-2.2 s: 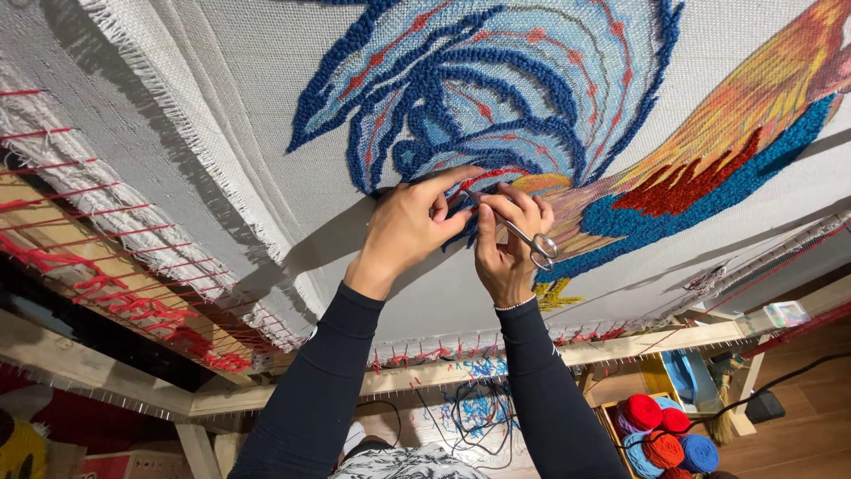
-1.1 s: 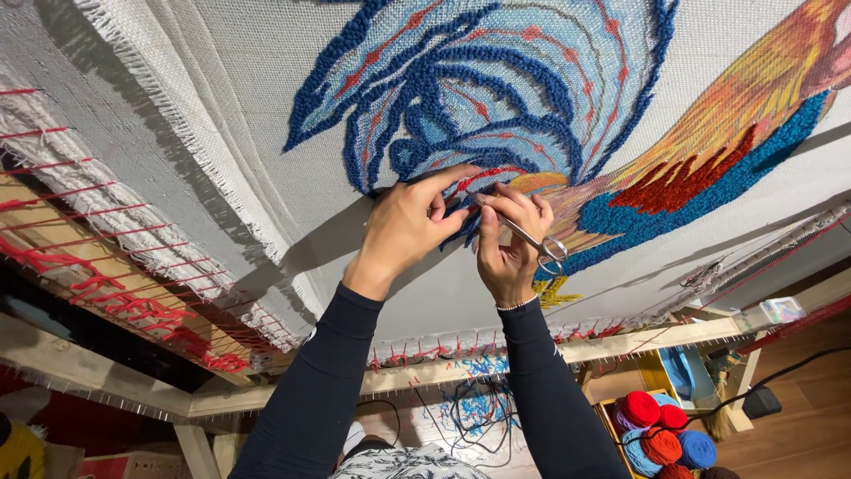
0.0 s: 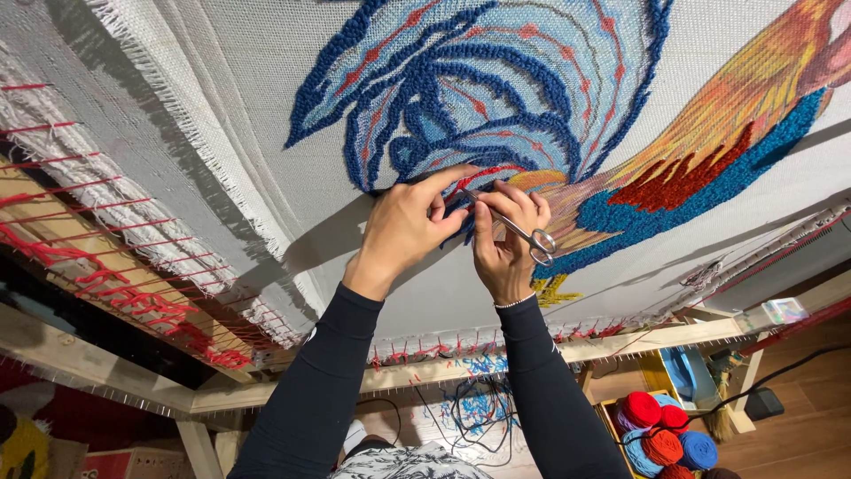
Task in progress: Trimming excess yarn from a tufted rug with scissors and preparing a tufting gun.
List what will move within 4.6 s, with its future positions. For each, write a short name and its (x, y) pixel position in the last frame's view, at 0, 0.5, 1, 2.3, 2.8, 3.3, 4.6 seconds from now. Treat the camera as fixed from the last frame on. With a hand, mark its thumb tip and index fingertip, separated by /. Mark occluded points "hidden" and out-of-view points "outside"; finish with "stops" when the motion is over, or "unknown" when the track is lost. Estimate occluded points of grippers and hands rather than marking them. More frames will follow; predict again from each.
small silver scissors: (515, 228) (540, 235) (536, 234) (535, 226) (539, 229) (538, 225) (531, 220)
left hand: (467, 213)/(472, 166) (463, 208)/(465, 185) (473, 188)/(475, 142) (472, 176)/(473, 142) (474, 189)/(483, 155) (475, 190)/(486, 164) (472, 191)/(485, 161)
right hand: (479, 206)/(480, 197) (504, 210)/(506, 201) (503, 206)/(501, 194) (505, 197)/(505, 187) (506, 198)/(507, 188) (508, 198)/(508, 188) (501, 193)/(503, 183)

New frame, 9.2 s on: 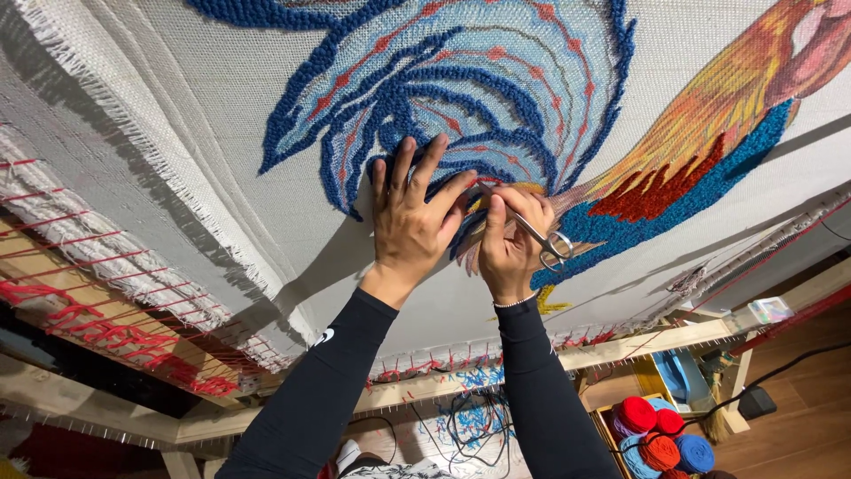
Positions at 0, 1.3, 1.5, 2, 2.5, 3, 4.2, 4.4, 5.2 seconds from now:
small silver scissors: (527, 226) (538, 232) (539, 232) (533, 228) (537, 227) (536, 228) (539, 231) (556, 242) (534, 236)
left hand: (459, 205)/(473, 175) (467, 206)/(478, 176) (467, 205)/(478, 176) (466, 206)/(478, 176) (465, 206)/(478, 175) (465, 207)/(477, 177) (469, 206)/(479, 176) (475, 212)/(481, 180) (476, 249)/(477, 211)
right hand: (494, 200)/(496, 195) (504, 204)/(504, 198) (506, 204)/(505, 198) (502, 199)/(503, 192) (506, 200)/(504, 194) (505, 199)/(503, 193) (504, 203)/(503, 198) (524, 215)/(522, 205) (503, 211)/(504, 203)

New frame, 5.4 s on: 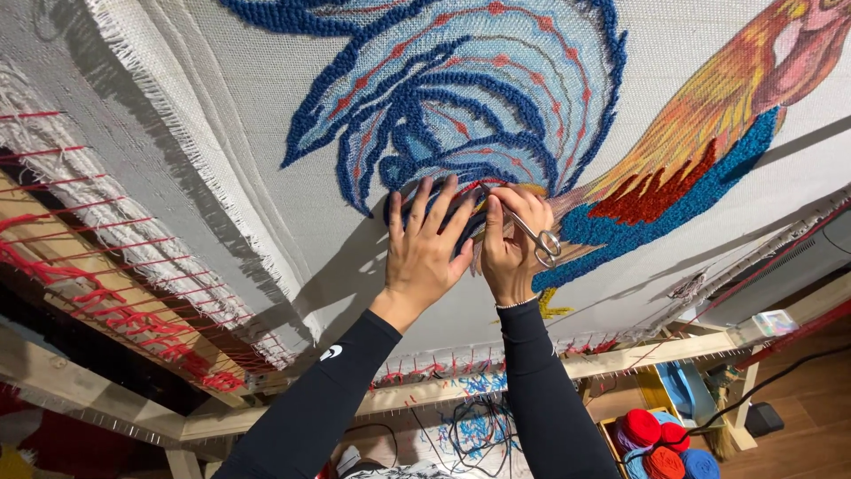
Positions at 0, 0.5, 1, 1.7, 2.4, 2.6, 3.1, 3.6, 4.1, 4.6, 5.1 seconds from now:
small silver scissors: (523, 226) (529, 230) (526, 266) (501, 278) (490, 267) stops
left hand: (469, 240)/(472, 195) (471, 240)/(473, 190) (453, 248)/(451, 210) (446, 246)/(447, 203) (447, 245)/(450, 211) (444, 238)/(451, 207) stops
right hand: (493, 201)/(496, 192) (498, 206)/(500, 198) (499, 245)/(504, 237) (472, 255)/(469, 244) (464, 246)/(463, 237) stops

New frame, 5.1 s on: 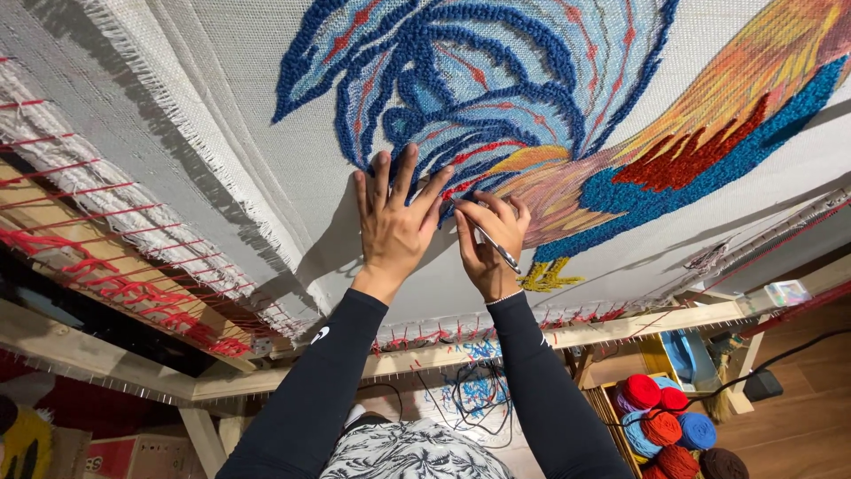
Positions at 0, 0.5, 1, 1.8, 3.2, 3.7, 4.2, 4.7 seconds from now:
small silver scissors: (489, 239) (489, 239) (489, 239) (494, 239) (463, 279) (483, 249) (497, 247) (497, 252)
left hand: (439, 200)/(449, 168) (439, 201)/(451, 168) (438, 203)/(451, 168) (439, 209)/(450, 171) (409, 283)/(409, 274) (433, 241)/(434, 232) (452, 222)/(445, 199) (451, 215)/(450, 189)
right hand: (457, 212)/(457, 205) (458, 212)/(459, 204) (457, 210)/(457, 202) (457, 215)/(457, 208) (430, 288)/(427, 279) (453, 249)/(457, 236) (466, 225)/(470, 220) (465, 226)/(475, 225)

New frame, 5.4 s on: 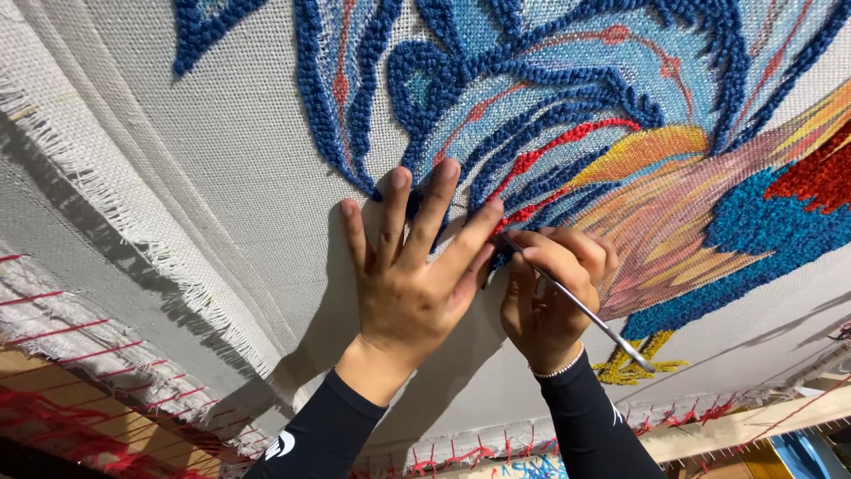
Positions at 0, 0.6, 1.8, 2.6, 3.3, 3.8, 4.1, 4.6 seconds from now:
left hand: (488, 243)/(495, 203) (484, 243)/(493, 219) stops

